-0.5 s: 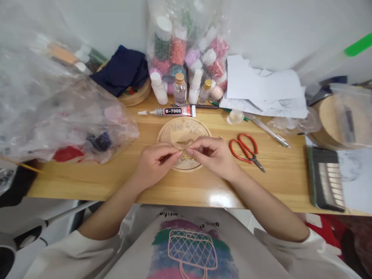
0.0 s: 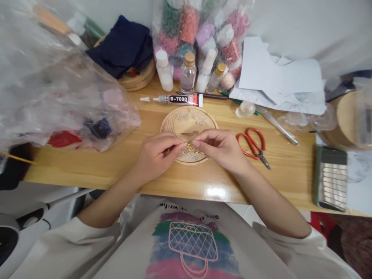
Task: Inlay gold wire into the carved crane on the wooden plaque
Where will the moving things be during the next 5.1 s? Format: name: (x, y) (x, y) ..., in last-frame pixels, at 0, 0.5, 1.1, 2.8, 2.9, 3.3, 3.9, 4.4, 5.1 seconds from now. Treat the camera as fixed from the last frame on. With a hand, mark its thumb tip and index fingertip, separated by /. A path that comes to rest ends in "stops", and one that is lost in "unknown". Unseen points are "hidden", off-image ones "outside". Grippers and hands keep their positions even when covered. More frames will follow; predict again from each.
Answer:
thin gold wire: (20, 159) (55, 127) (36, 118) (96, 220) (107, 215) (161, 204) (167, 208) stops
black tweezers: (229, 133) (229, 133) (229, 133) hidden (235, 184) (221, 176) (214, 175) (213, 174) (212, 173)
left hand: (185, 145)/(185, 149) (187, 146)/(188, 147) (183, 147)/(184, 151) (187, 164)/(185, 170) stops
right hand: (190, 144)/(191, 146) (191, 143)/(193, 147) (238, 123)/(238, 123) unknown

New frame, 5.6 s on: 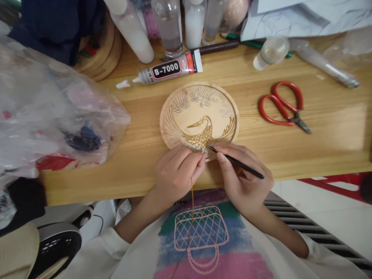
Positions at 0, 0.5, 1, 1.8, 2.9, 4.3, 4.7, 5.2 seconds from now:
thin gold wire: (192, 213) (191, 213) (178, 166) (158, 92) (168, 80) (197, 64) (208, 33) (221, 35)
black tweezers: (237, 162) (236, 162) (236, 161) (237, 161) (238, 161) (258, 135) (251, 130) (251, 130)
red-handled scissors: (285, 107) (285, 107) (285, 107) (285, 107) (285, 107) (285, 107) (284, 106) (331, 96)
left hand: (202, 156)/(200, 164) (202, 155)/(199, 162) (201, 150)/(200, 154) (203, 140)/(199, 145) (202, 142)/(197, 144) (198, 141)/(195, 146) stops
right hand: (219, 156)/(214, 152) (219, 156)/(214, 152) (220, 155)/(215, 151) (220, 156)/(216, 152) (220, 155)/(217, 151) (254, 139)/(243, 125) (275, 107)/(281, 90) (312, 95)/(326, 90)

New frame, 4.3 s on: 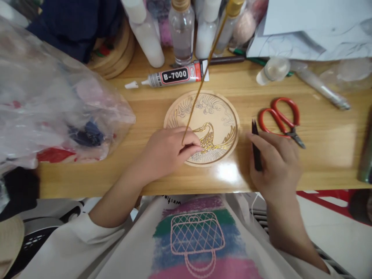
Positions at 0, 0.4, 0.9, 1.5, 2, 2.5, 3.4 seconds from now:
thin gold wire: (205, 74) (218, 48) (230, 51) (219, 74) (225, 77) (228, 80) (229, 81)
black tweezers: (256, 146) (267, 185) stops
red-handled scissors: (282, 122) (283, 120) (326, 117) (252, 180) (236, 172) (234, 172) (238, 172)
right hand: (252, 148)/(243, 135) (274, 121)/(280, 105) (308, 114)/(321, 111) (277, 197)/(273, 172) (249, 177)/(249, 162) (253, 180)/(249, 163) (252, 178)/(246, 168)

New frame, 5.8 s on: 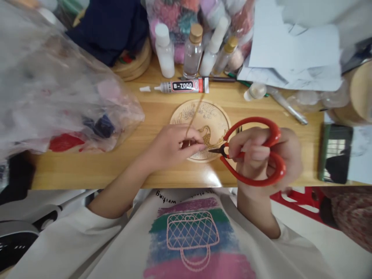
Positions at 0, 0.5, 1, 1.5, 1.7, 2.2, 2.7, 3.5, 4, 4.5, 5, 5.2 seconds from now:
thin gold wire: (199, 105) outside hidden hidden hidden hidden hidden hidden hidden hidden hidden hidden
red-handled scissors: (249, 151) (290, 140) (324, 130) (346, 125) (340, 123) (346, 121) (352, 123) (357, 127) outside hidden hidden hidden
left hand: (204, 145)/(203, 150) (205, 157)/(206, 150) (225, 158)/(251, 141) (247, 150)/(277, 120) (243, 147)/(273, 118) (234, 147)/(285, 119) (246, 144)/(278, 121) (254, 149)/(276, 136) unknown

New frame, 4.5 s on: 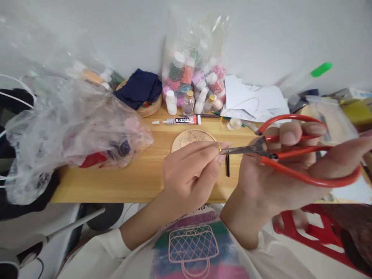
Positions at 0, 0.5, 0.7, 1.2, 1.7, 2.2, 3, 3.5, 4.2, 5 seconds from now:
thin gold wire: (238, 105) (225, 109) (219, 108) (225, 107) (215, 110) (217, 110) (213, 117) (216, 127) (223, 111) (224, 114)
red-handled scissors: (294, 152) (293, 148) (281, 142) (249, 149) (221, 166) (220, 156) (256, 179) (244, 161) (228, 151) (227, 147)
left hand: (220, 155)/(239, 156) (215, 152)/(233, 147) (223, 152)/(241, 151) (220, 157)/(227, 159) (208, 161)/(214, 165) (204, 155)/(209, 158) (206, 159)/(212, 165) (215, 164)/(225, 171) (217, 157)/(227, 159) (220, 154)/(232, 158)
right hand: outside/(317, 135) outside/(324, 135) (327, 109)/(281, 134) (261, 134)/(243, 143) (222, 174)/(225, 179) (245, 155)/(245, 153) (273, 146)/(263, 136) (248, 143)/(244, 160) (238, 149)/(235, 171) (221, 159)/(224, 151)

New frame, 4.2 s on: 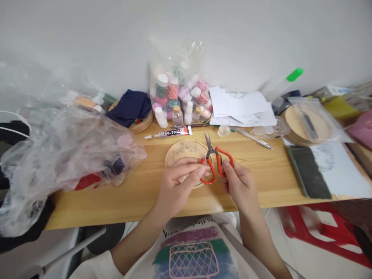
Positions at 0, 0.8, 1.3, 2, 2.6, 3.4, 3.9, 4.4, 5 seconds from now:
thin gold wire: (203, 125) (203, 128) (186, 136) (215, 126) (280, 74) (278, 91) (281, 91) (280, 95) (279, 97)
red-handled scissors: (214, 160) (212, 157) (217, 174) (261, 194) (301, 168) (298, 170) (295, 167) (291, 166) (290, 165)
left hand: (203, 168)/(213, 170) (204, 166)/(215, 169) (180, 165)/(191, 168) (202, 139)/(225, 151) unknown
right hand: (224, 159)/(226, 179) (210, 169)/(211, 161) (207, 175)/(210, 171) (273, 220)/(235, 194) (313, 180)/(262, 171) (301, 178)/(264, 174) (298, 169)/(259, 170) (295, 165)/(256, 174) (292, 166)/(257, 170)

